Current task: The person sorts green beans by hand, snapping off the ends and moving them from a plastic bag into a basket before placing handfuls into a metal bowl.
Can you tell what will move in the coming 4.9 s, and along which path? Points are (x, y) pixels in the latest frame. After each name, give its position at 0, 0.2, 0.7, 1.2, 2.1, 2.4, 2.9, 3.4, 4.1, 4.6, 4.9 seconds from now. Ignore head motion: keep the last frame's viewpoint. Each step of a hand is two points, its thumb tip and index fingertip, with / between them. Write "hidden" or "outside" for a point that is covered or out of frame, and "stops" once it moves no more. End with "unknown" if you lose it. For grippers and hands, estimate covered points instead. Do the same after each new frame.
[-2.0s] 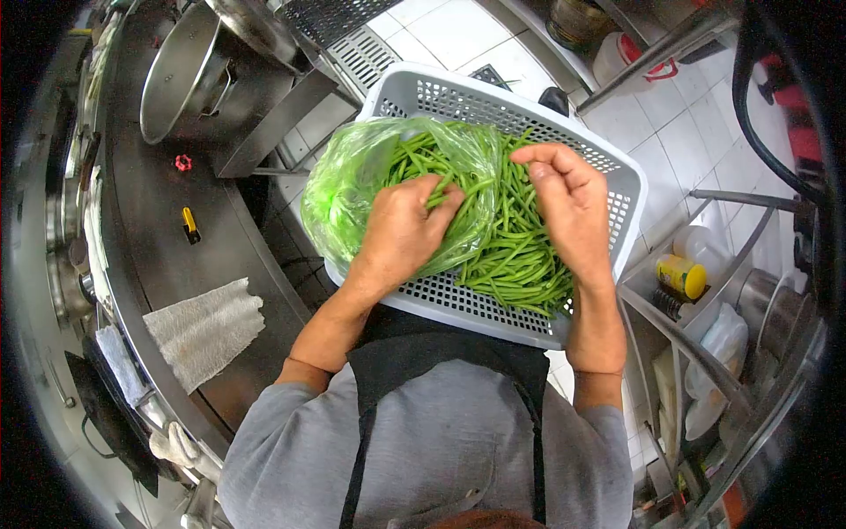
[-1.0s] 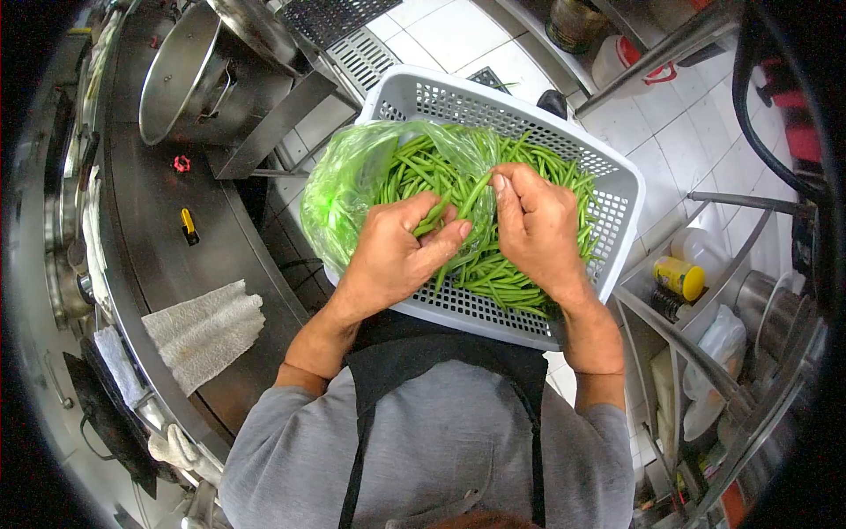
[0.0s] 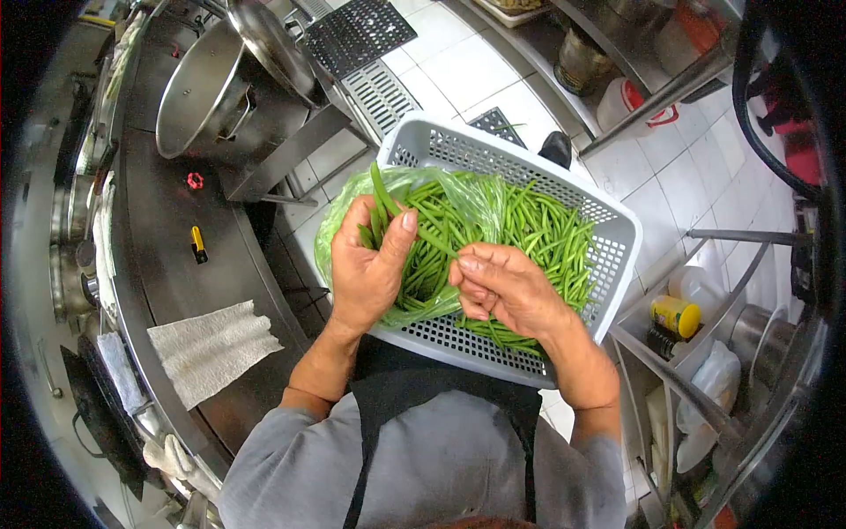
handful of green beans: (385, 212) (379, 223) (385, 333) (373, 244) (433, 246) (383, 244) (424, 253) (413, 253) (412, 267) (414, 253) (417, 252)
left hand: (406, 214)/(403, 213) (399, 227)/(397, 230) (427, 333)/(410, 317) (364, 210)/(379, 227) (459, 253)/(443, 249) (417, 254)/(419, 243) (449, 274)/(452, 264) (422, 240)/(416, 257) (416, 241)/(410, 246) (425, 224)/(419, 227) (428, 225)/(423, 237)
right hand: (470, 257)/(454, 283) (461, 270)/(461, 293) (471, 254)/(482, 269) (580, 204)/(574, 209) (501, 222)/(492, 243) (488, 234)/(477, 241) (465, 263)/(461, 247) (465, 259)/(459, 247) (472, 255)/(477, 256) (462, 245)/(472, 245) (463, 247)/(471, 245)

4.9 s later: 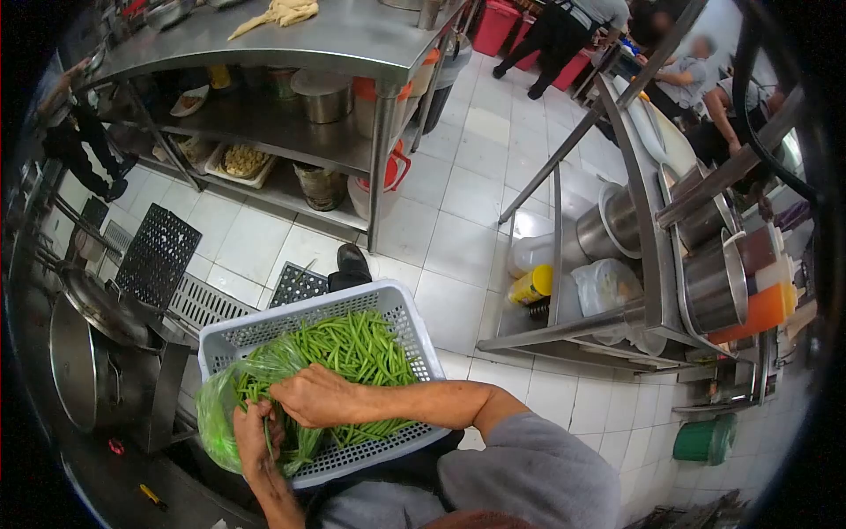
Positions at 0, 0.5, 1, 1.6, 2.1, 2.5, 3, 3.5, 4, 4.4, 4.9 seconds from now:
handful of green beans: (264, 421) (260, 426) (253, 424) (237, 391) (230, 389) (228, 387) (225, 390) (241, 403) (229, 427) (248, 405) (254, 407)
left hand: (259, 400)/(262, 409) (259, 403)/(262, 415) (252, 400)/(256, 415) (238, 381)/(243, 383) (233, 375)/(240, 379) (231, 374)/(239, 378) (229, 375)/(238, 376) (247, 385)/(247, 383) (206, 395)/(220, 402) (254, 407)/(251, 402) (265, 408)/(255, 413)
right hand: (287, 399)/(291, 395) (291, 402)/(296, 399) (291, 386)/(291, 394) (270, 392)/(276, 406) (277, 389)/(283, 397) (287, 390)/(287, 390) (283, 388)/(289, 389) (280, 381)/(292, 381) (296, 347)/(295, 347) (295, 360)/(288, 370) (282, 378)/(275, 385)

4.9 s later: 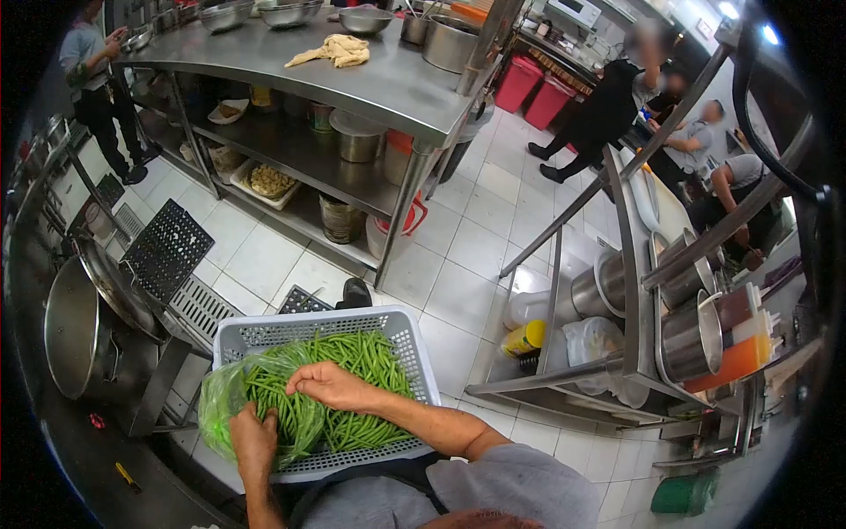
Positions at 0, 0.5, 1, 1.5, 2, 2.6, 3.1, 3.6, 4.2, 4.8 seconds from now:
handful of green beans: (259, 411) (243, 415) (251, 407) (220, 410) (228, 413) (227, 409) (235, 414) (253, 428) (264, 437) (258, 431)
left hand: (270, 413)/(259, 416) (253, 412)/(250, 418) (265, 400)/(269, 399) (229, 400)/(231, 396) (240, 405)/(241, 399) (234, 401)/(238, 396) (244, 401)/(250, 402) (268, 414)/(269, 427) (269, 414)/(270, 426) (256, 406)/(269, 418)
right hand: (297, 387)/(288, 392) (293, 397)/(285, 396) (286, 424)/(291, 428) (289, 414)/(296, 420) (289, 419)/(283, 421) (291, 406)/(287, 413) (300, 418)/(305, 419) (300, 390)/(292, 385) (295, 412)/(287, 405) (323, 350)/(325, 363)

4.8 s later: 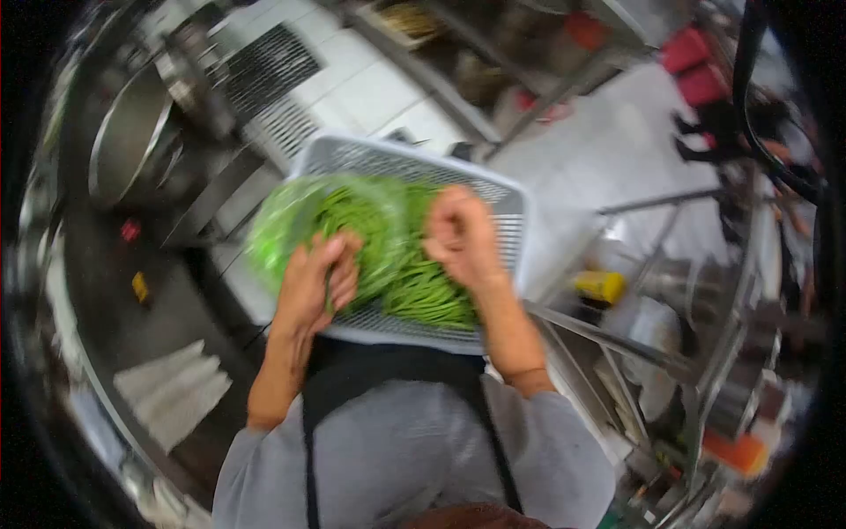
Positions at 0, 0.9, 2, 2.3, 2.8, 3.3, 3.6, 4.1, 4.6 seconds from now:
handful of green beans: (328, 271) (354, 250) (335, 259) (318, 274) (313, 272) (324, 269) (322, 272) (325, 251) (307, 251)
left hand: (339, 240)/(347, 260) (374, 257)/(360, 254) (352, 254)/(353, 265) (331, 255)/(330, 265) (326, 266)/(327, 276) (336, 254)/(338, 270) (332, 252)/(335, 266) (335, 251)/(335, 259) (317, 238)/(326, 246)
right hand: (447, 201)/(444, 216) (419, 218)/(404, 219) (385, 256)/(381, 250) (368, 261)/(367, 254) (348, 274)/(353, 269) (360, 262)/(349, 253) (365, 265)/(357, 259) (350, 259)/(357, 256) (372, 240)/(372, 245)

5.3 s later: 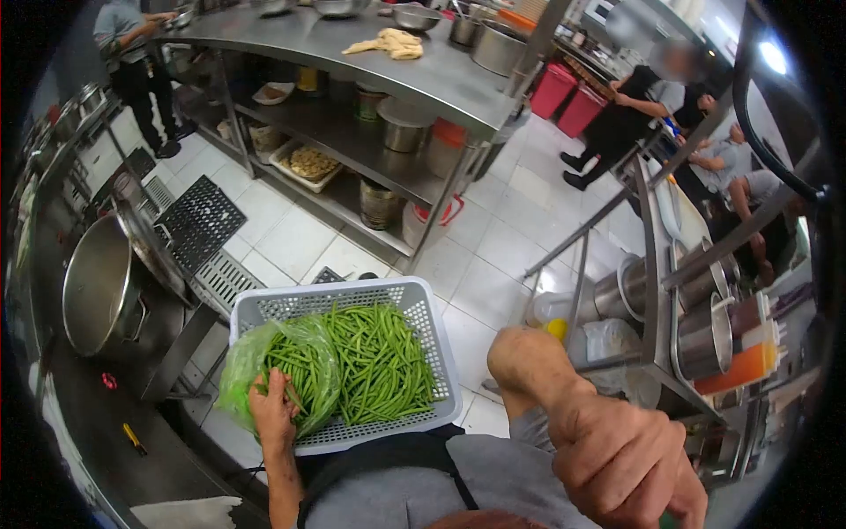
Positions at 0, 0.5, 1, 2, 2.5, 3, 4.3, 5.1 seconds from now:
handful of green beans: (268, 385) (269, 392) (269, 391) (273, 385) (277, 383) (273, 383) (259, 385) (247, 414)
left hand: (272, 368)/(282, 380) (273, 373)/(283, 385) (272, 373)/(280, 385) (282, 375)/(287, 387) (283, 371)/(287, 384) (280, 369)/(284, 379) (267, 371)/(267, 374) (225, 389)/(239, 397)
right hand: (650, 519)/(627, 505) (773, 297)/(779, 280) (683, 173)/(677, 149) (649, 152)/(613, 127) (556, 186)/(518, 202) (489, 221)/(474, 220) (304, 380)/(310, 384) (379, 303)/(373, 306)

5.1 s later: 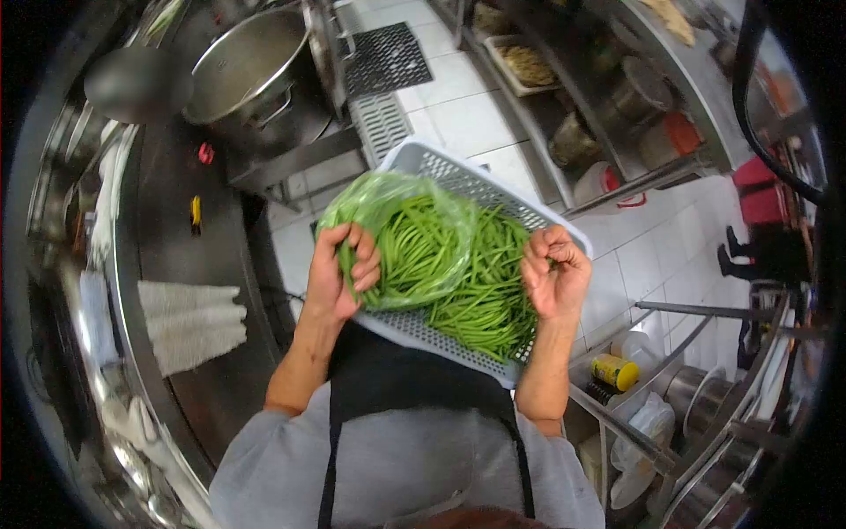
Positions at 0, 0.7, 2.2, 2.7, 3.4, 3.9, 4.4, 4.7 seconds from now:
handful of green beans: (348, 261) (417, 209) (434, 272) (390, 233) (380, 228) (373, 238) (403, 266) (357, 254)
left hand: (341, 221)/(351, 239) (424, 219)/(418, 206) (446, 270)/(442, 274) (412, 235)/(406, 235) (405, 227)/(399, 226) (395, 240)/(395, 236) (422, 268)/(418, 257) (354, 225)/(366, 236)
right hand: (559, 242)/(553, 241) (506, 235)/(492, 248) (460, 257)/(459, 250) (459, 256)/(456, 265) (434, 266)/(425, 273) (432, 274)/(422, 277) (451, 263)/(447, 270) (509, 242)/(502, 247)

